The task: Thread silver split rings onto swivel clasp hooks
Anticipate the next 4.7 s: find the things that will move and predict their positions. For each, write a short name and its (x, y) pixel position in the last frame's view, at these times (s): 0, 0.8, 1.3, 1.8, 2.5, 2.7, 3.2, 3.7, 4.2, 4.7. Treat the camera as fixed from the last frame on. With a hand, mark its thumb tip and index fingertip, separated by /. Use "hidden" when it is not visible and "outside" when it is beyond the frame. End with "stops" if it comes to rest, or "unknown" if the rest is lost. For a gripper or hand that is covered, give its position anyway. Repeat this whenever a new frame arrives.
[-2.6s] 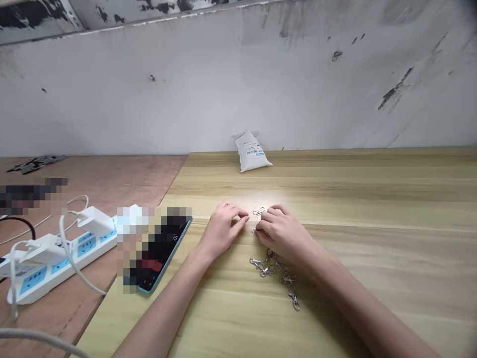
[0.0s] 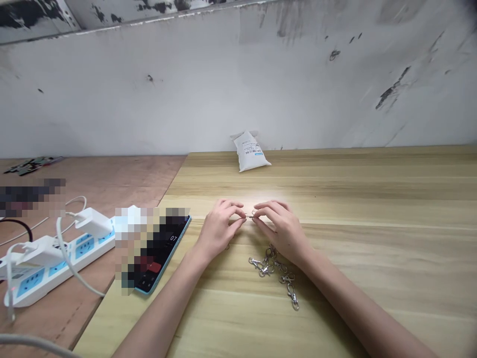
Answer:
silver swivel clasp hook: (252, 217) (254, 220) (252, 218) (250, 216) (265, 216) (269, 215) stops
silver swivel clasp hook: (254, 262) (254, 262) (254, 262) (254, 262) (254, 262) (254, 261) (246, 249) (248, 235) (249, 221) (250, 223)
silver split ring: (247, 217) (251, 219) (250, 217) (248, 216) (261, 220) (265, 222) (265, 222) hidden hidden hidden
silver split ring: hidden hidden hidden hidden hidden (231, 209) (237, 212) (241, 216) (245, 220) (247, 221)
left hand: (244, 218)/(246, 221) (252, 221)/(252, 220) (253, 218)/(252, 214) (247, 217)/(246, 218) (224, 211)/(226, 214) (229, 211)/(231, 213) (235, 213)/(239, 211) (239, 215)/(241, 217) (246, 219)/(244, 222) (248, 221)/(245, 223)
right hand: (256, 216)/(254, 219) (254, 223)/(251, 217) (254, 218)/(247, 217) (255, 219)/(250, 221) (262, 222)/(263, 224) (261, 256)/(269, 260) (256, 246)/(251, 249) (253, 232)/(255, 238) (255, 221)/(254, 225) (254, 222)/(252, 226)

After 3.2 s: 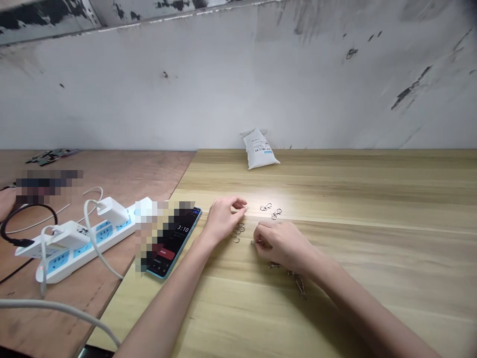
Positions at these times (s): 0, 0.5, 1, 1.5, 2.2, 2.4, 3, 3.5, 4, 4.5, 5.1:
silver swivel clasp hook: (254, 243) (257, 230) (259, 216) (259, 218) (260, 213) (261, 213) (261, 209) (263, 208) (264, 206) (267, 211) (273, 215)
silver split ring: (247, 207) (251, 211) (255, 214) (257, 216) (258, 212) (259, 211) (258, 206) (258, 208) (259, 206) (263, 212) (268, 216)
left hand: (244, 208)/(248, 206) (249, 210)/(251, 212) (256, 214)/(254, 217) (258, 215)/(255, 217) (261, 213)/(252, 212) (262, 212)/(257, 208) (260, 205)/(256, 203) (254, 208)/(258, 210) (257, 208)/(256, 210) (242, 207)/(243, 208) (248, 221)/(247, 225)
right hand: (265, 240)/(260, 243) (262, 226)/(264, 232) (264, 216)/(263, 220) (263, 217)/(261, 221) (263, 214)/(260, 219) (264, 214)/(261, 218) (265, 210)/(262, 216) (267, 209)/(263, 214) (269, 206)/(265, 211) (271, 211)/(267, 214) (291, 243)/(278, 246)

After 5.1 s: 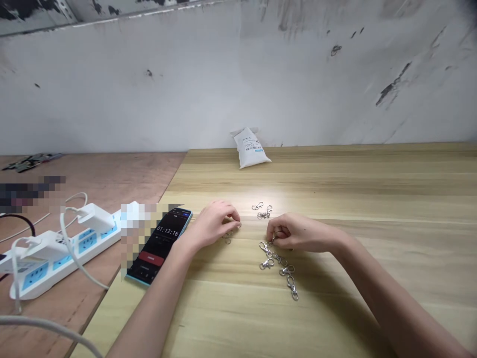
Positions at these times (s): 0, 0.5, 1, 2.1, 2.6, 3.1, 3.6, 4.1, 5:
silver swivel clasp hook: (265, 247) (263, 245) (254, 236) (254, 236) (252, 237) (251, 227) (252, 216) stops
silver split ring: (239, 225) (247, 222) (250, 220) (249, 218) (241, 209) (244, 215) (246, 216) stops
left hand: (239, 222)/(238, 226) (244, 221)/(247, 223) (250, 222)/(253, 222) (247, 221)/(251, 224) (239, 210)/(242, 210) (243, 215)/(245, 216) (243, 217)/(246, 219) (245, 218)/(246, 221) (245, 220)/(246, 223)
right hand: (282, 242)/(270, 245) (275, 246)/(273, 247) (251, 224)/(253, 236) (253, 218)/(250, 226) (260, 243)/(261, 242) (259, 230)/(260, 234) (258, 219)/(259, 224) (257, 216)/(260, 225) (257, 218)/(261, 228)

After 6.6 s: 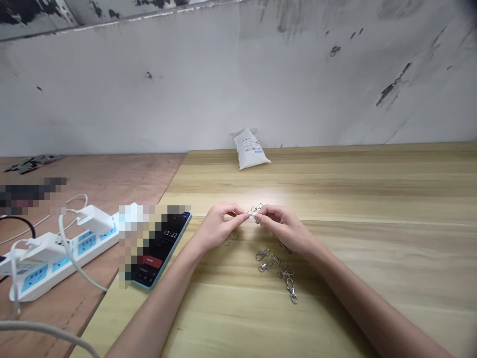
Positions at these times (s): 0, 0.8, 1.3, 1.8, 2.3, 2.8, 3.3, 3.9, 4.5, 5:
silver swivel clasp hook: hidden hidden hidden hidden hidden hidden (285, 246) (274, 247) (254, 217) (253, 218)
silver split ring: hidden hidden hidden hidden hidden hidden (236, 232) (255, 231) (249, 219) (250, 220)
left hand: (249, 214)/(250, 222) (245, 209)/(245, 212) (247, 211)/(249, 212) (245, 212)/(245, 216) (249, 214)/(250, 218) (246, 220)/(247, 224) (238, 237)/(240, 238) (253, 233)/(258, 235) (249, 221)/(249, 223) (251, 225)/(251, 227)
right hand: (255, 216)/(257, 225) (255, 211)/(259, 223) (256, 210)/(256, 221) (254, 213)/(253, 221) (257, 208)/(254, 213) (255, 213)/(253, 219) (264, 218)/(268, 226) (283, 249)/(282, 255) (261, 221)/(257, 219) (256, 222)/(253, 222)

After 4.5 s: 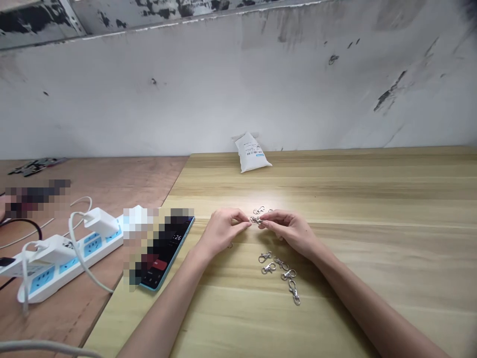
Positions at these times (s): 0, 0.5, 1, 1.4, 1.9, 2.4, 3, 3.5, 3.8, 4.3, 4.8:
silver swivel clasp hook: (265, 257) (265, 257) (265, 257) (265, 257) (265, 257) (265, 257) (265, 257) (262, 249) (256, 243) (259, 235) (259, 240)
silver split ring: hidden hidden hidden hidden hidden hidden (230, 231) (232, 228) (236, 226) (242, 224) (248, 221)
left hand: (251, 223)/(251, 226) (253, 227)/(253, 229) (255, 227)/(252, 228) (257, 226)/(256, 226) (258, 222)/(256, 224) (251, 224)/(251, 222) (210, 237)/(208, 238) (233, 224)/(233, 227) (243, 222)/(250, 226) (246, 218)/(253, 220) (247, 220)/(250, 222)
right hand: (263, 223)/(259, 221) (258, 224)/(256, 225) (259, 227)/(254, 221) (258, 229)/(250, 230) (259, 226)/(252, 228) (260, 223)/(260, 233) (270, 256)/(272, 258) (276, 249)/(274, 254) (263, 242)/(266, 246) (268, 237)/(268, 238) (271, 243)/(265, 241)

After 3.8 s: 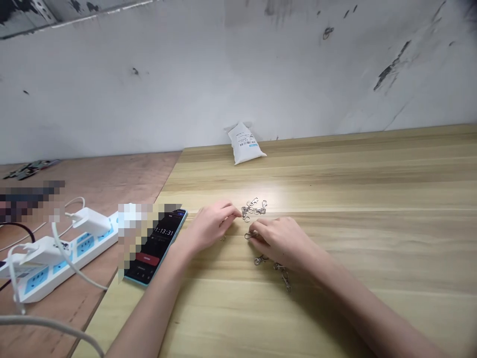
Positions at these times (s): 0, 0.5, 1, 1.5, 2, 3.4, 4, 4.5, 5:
silver swivel clasp hook: (249, 236) (253, 228) (252, 232) (252, 233) (258, 237) (255, 227) (251, 219) (256, 215) (252, 221)
silver split ring: (227, 220) (234, 217) (240, 214) (241, 223) (247, 226) (242, 216) (247, 220) (249, 220) (252, 220)
left hand: (235, 215)/(243, 219) (237, 211)/(244, 212) (238, 213)/(241, 214) (236, 222)/(243, 223) (247, 226)/(243, 227) (242, 216)/(244, 216) (248, 221)/(243, 222) stops
right hand: (256, 234)/(259, 238) (261, 229)/(262, 230) (264, 235)/(258, 233) (259, 235)/(258, 234) (261, 240)/(260, 242) (263, 227)/(257, 230) (256, 216)/(253, 218) (258, 214)/(255, 211) (252, 219)/(250, 217)

